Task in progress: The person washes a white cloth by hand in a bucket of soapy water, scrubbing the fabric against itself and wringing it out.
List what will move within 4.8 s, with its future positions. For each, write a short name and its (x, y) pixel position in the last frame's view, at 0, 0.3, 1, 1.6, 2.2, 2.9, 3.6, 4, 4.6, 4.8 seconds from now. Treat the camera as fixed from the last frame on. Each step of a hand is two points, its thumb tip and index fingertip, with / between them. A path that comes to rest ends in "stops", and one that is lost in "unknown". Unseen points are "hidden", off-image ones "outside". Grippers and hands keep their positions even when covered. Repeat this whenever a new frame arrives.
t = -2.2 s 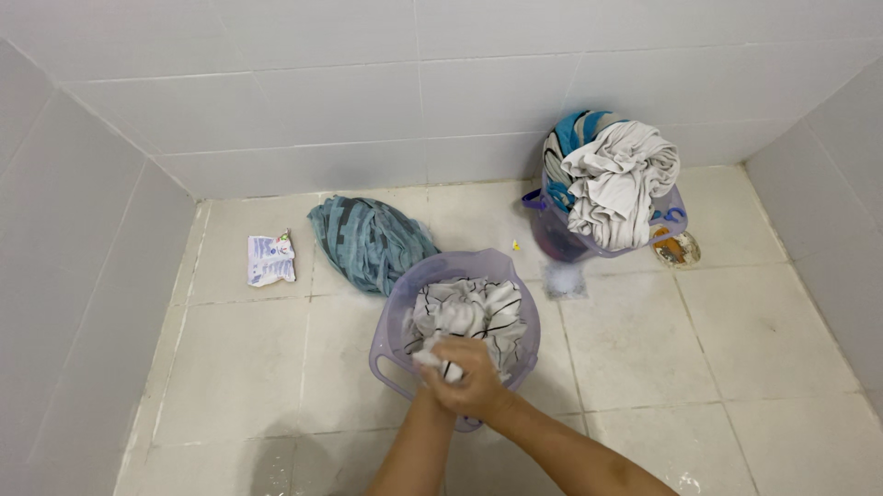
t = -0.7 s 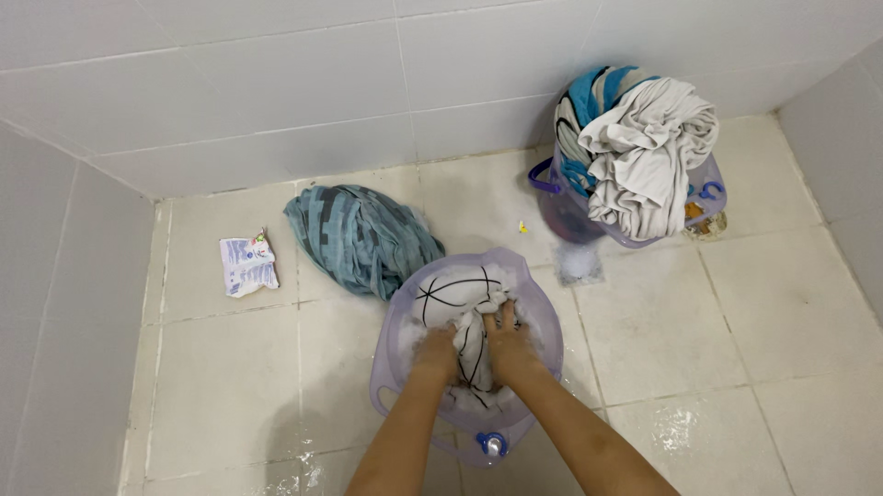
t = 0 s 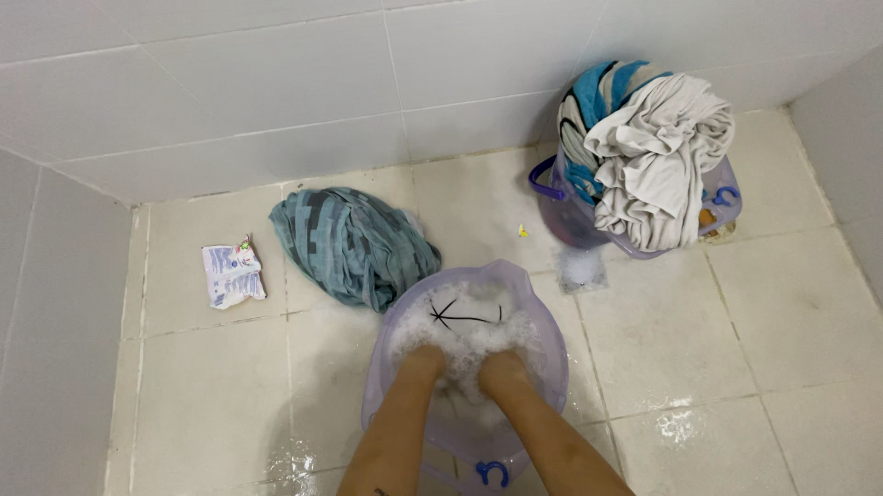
white cloth with black line pattern: (464, 338) (464, 342) (467, 340) (475, 376) (543, 461) (472, 361) (465, 369) (460, 369) (462, 379) (457, 373)
left hand: (441, 384)/(438, 354) (442, 381)/(440, 357) (451, 366)/(450, 352) (459, 381)/(451, 331) (550, 471)/(542, 375) (431, 390)/(409, 313) (444, 406)/(439, 350) (440, 389)/(435, 339) (445, 403)/(441, 354) (461, 404)/(455, 345)
right hand: (488, 386)/(488, 358) (487, 384)/(486, 360) (488, 384)/(486, 365) (503, 387)/(491, 360) (604, 439)/(611, 359) (520, 398)/(535, 320) (492, 405)/(491, 346) (487, 398)/(487, 365) (494, 391)/(490, 357) (506, 391)/(499, 354)

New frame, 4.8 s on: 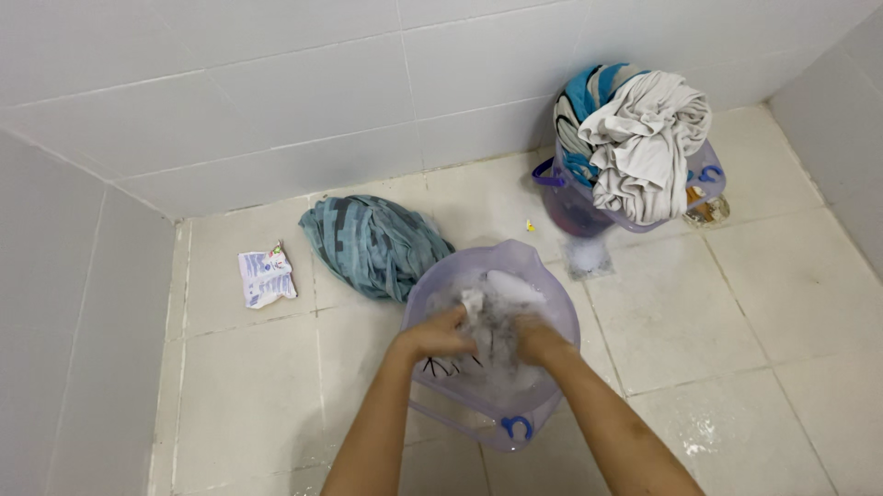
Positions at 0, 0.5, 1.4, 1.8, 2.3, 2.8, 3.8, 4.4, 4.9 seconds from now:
white cloth with black line pattern: (472, 339) (486, 339) (484, 348) (488, 346) (491, 341) (486, 339) (494, 327) (497, 335) (533, 295)
left hand: (477, 358)/(468, 312) (392, 307)/(416, 264) (479, 321)/(498, 322) (416, 282)/(445, 283) (457, 310)/(498, 305) (473, 321)/(492, 328) (449, 284)/(469, 285) (480, 303)/(489, 305) (518, 365)/(475, 318)
right hand: (518, 355)/(509, 324) (610, 340)/(589, 328) (497, 306)/(496, 318) (536, 388)/(537, 345) (500, 357)/(505, 318) (465, 356)/(468, 370) (461, 388)/(466, 374) (489, 351)/(486, 334) (604, 182)/(582, 192)

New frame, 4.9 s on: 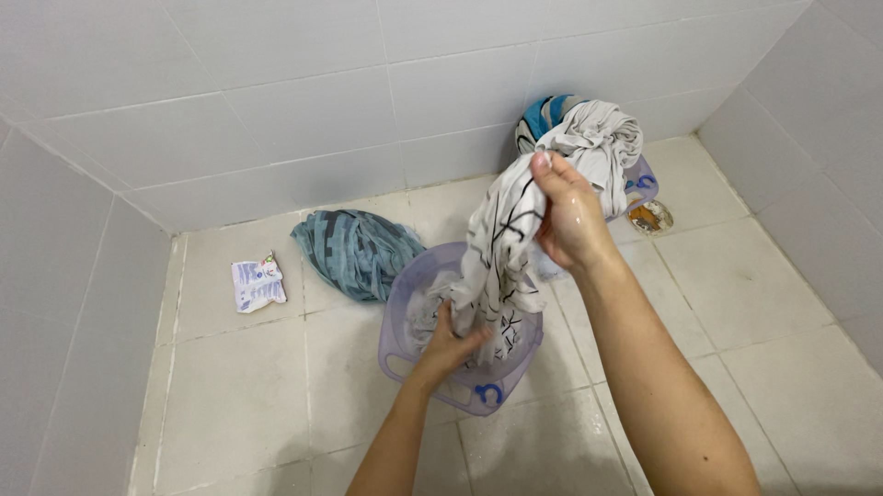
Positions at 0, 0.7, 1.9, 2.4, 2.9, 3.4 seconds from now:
white cloth with black line pattern: (497, 262) (457, 302) (458, 303) (459, 313) (457, 313) (484, 299)
left hand: (489, 330)/(452, 299) (416, 264)/(442, 264) (430, 287)/(459, 282) (443, 290)/(469, 290) (415, 277)/(440, 277) (433, 293)/(465, 291)
right hand: (539, 156)/(525, 165) (501, 342)/(479, 295) (438, 302)/(425, 279) (445, 282)/(462, 291) (477, 362)/(470, 336) (534, 260)/(512, 231)

